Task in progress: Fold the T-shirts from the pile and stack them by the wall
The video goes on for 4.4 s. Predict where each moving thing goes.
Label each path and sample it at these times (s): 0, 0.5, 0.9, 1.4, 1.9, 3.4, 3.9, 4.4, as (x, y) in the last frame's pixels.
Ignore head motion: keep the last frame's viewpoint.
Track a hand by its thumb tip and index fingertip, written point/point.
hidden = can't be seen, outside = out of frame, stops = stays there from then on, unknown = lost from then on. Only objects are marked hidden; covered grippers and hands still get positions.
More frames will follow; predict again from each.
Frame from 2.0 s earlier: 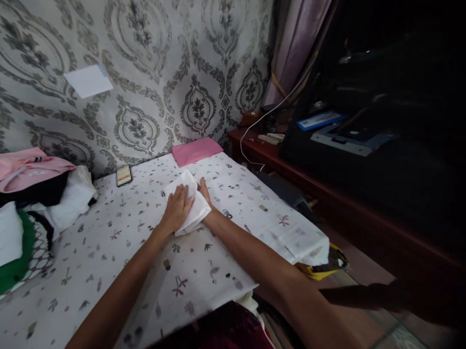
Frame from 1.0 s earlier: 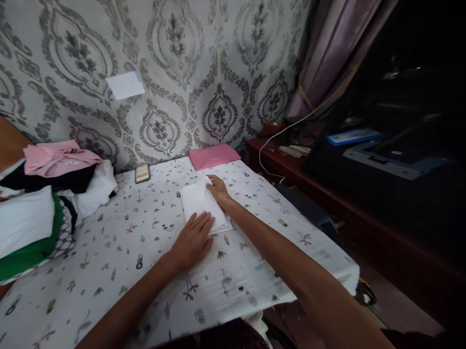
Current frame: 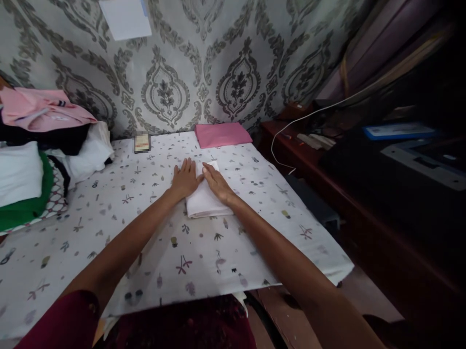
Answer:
plain white T-shirt: (206, 192) (206, 189) (205, 190) (207, 192) (206, 191) (219, 126) (216, 127) (215, 129)
left hand: (204, 173)/(195, 163) (198, 217)/(197, 202) (190, 214)/(188, 207) (186, 217)/(188, 206) (198, 204)/(195, 205) (203, 118)/(201, 121) (206, 126)/(201, 118) (197, 154)/(194, 143)
right hand: (200, 167)/(198, 162) (202, 166)/(200, 162) (192, 170)/(190, 166) (196, 168)/(193, 164) (199, 171)/(202, 167) (236, 122)/(234, 118) (230, 118)/(232, 113) (216, 132)/(211, 129)

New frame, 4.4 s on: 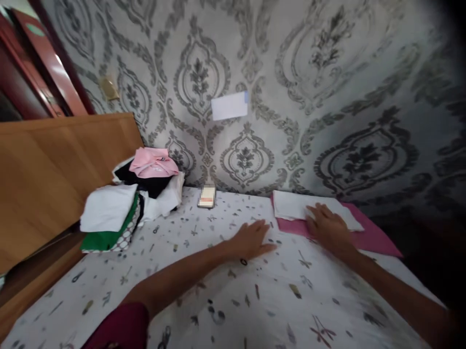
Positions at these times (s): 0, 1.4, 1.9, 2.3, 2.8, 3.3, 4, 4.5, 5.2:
white T-shirt with orange cartoon print: (109, 207) (141, 213) (207, 315) (185, 311) (186, 312) (189, 309) (196, 319) (194, 331) (203, 304)
left hand: (273, 246)/(271, 227) (108, 203)/(120, 202) outside (157, 289)/(162, 287) (148, 303)/(153, 289) (117, 270)/(117, 264) (158, 282)/(165, 280) (155, 254)/(157, 251) (161, 225)/(164, 221)
right hand: (308, 215)/(298, 206) (190, 297)/(172, 297) (219, 300)/(192, 291) (199, 324)/(208, 287) (209, 327)/(218, 307) (257, 337)/(257, 294) (257, 326)/(247, 321) outside (263, 251)/(259, 243)

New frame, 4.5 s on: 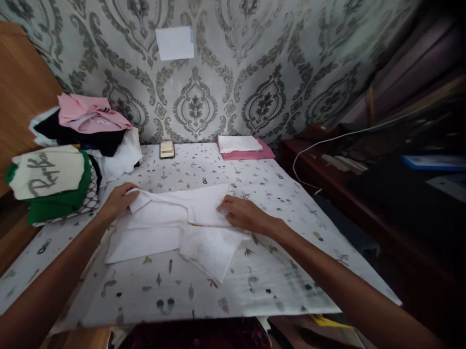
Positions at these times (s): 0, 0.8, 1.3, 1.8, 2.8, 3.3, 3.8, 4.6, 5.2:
white T-shirt with orange cartoon print: (186, 224) (186, 213) (184, 214) (183, 216) (185, 214) (184, 213) (183, 210) (182, 211) (181, 228)
left hand: (140, 192)/(139, 193) (133, 175)/(134, 173) (145, 193)/(143, 183) unknown
right hand: (230, 213)/(220, 214) (219, 167)/(216, 164) (215, 187)/(212, 183) (207, 161)/(206, 161) (218, 185)/(218, 173) (215, 191)/(213, 180) (140, 246)/(131, 230) (203, 237)/(201, 234) (219, 302)/(217, 296)

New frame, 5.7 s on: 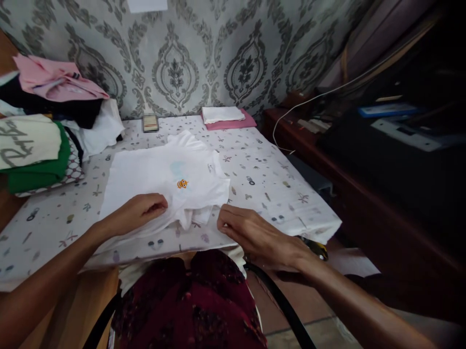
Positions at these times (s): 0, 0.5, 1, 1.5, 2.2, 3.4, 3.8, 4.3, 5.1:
white T-shirt with orange cartoon print: (169, 182) (169, 183) (174, 183) (173, 186) (166, 186) (170, 195) (169, 190) (171, 197) (171, 200)
left hand: (165, 208)/(165, 212) (170, 209)/(170, 213) (190, 201)/(190, 199) (226, 216)/(234, 208) (157, 229)/(168, 233) (130, 153)/(131, 153) (123, 152)/(123, 155) (119, 173)/(124, 175) (118, 163)/(118, 164)
right hand: (217, 225)/(221, 236) (220, 223)/(210, 226) (239, 249)/(236, 256) (221, 184)/(213, 182) (218, 245)/(218, 251) (190, 137)/(190, 133) (193, 127)/(194, 121) (204, 168)/(204, 167) (210, 148)/(212, 149)

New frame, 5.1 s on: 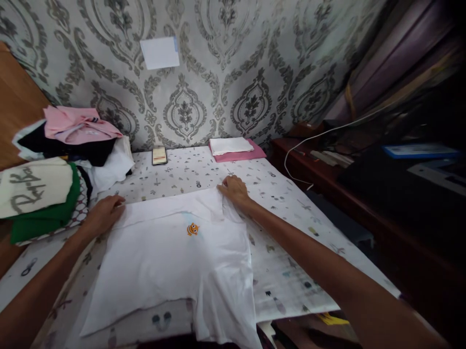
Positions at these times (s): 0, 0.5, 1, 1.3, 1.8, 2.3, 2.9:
left hand: (123, 206)/(124, 203) (130, 203)/(132, 195) (162, 211)/(161, 197) (192, 209)/(196, 194) (206, 194)/(211, 195) (216, 197)/(219, 193) (144, 214)/(137, 202)
right hand: (220, 186)/(222, 186) (221, 184)/(218, 176) (218, 192)/(213, 186) (219, 197)/(219, 196) (220, 193)/(219, 189) (220, 192)/(213, 186) (213, 202)/(211, 190)

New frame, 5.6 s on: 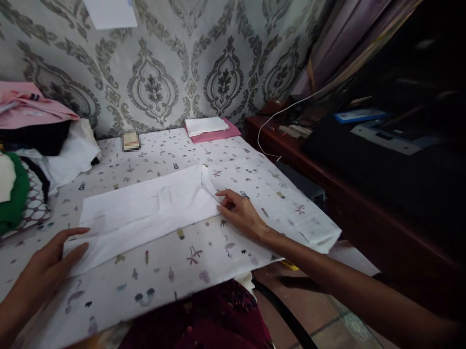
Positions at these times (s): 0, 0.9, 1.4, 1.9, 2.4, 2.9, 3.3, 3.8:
white T-shirt with orange cartoon print: (149, 212) (151, 208) (155, 207) (153, 208) (145, 213) (155, 212) (154, 209) (156, 204)
left hand: (87, 239)/(85, 231) (82, 230)/(82, 224) (79, 236)/(79, 226) (123, 252)/(121, 223) (182, 210)/(182, 188) (185, 205)/(186, 190) (190, 182)/(187, 183) (187, 172)/(185, 173)
right hand: (220, 207)/(215, 197) (193, 179)/(195, 179) (192, 176)/(191, 177) (174, 206)/(165, 199) (194, 201)/(185, 192) (227, 207)/(225, 208) (225, 212)/(226, 212) (223, 205)/(230, 211)

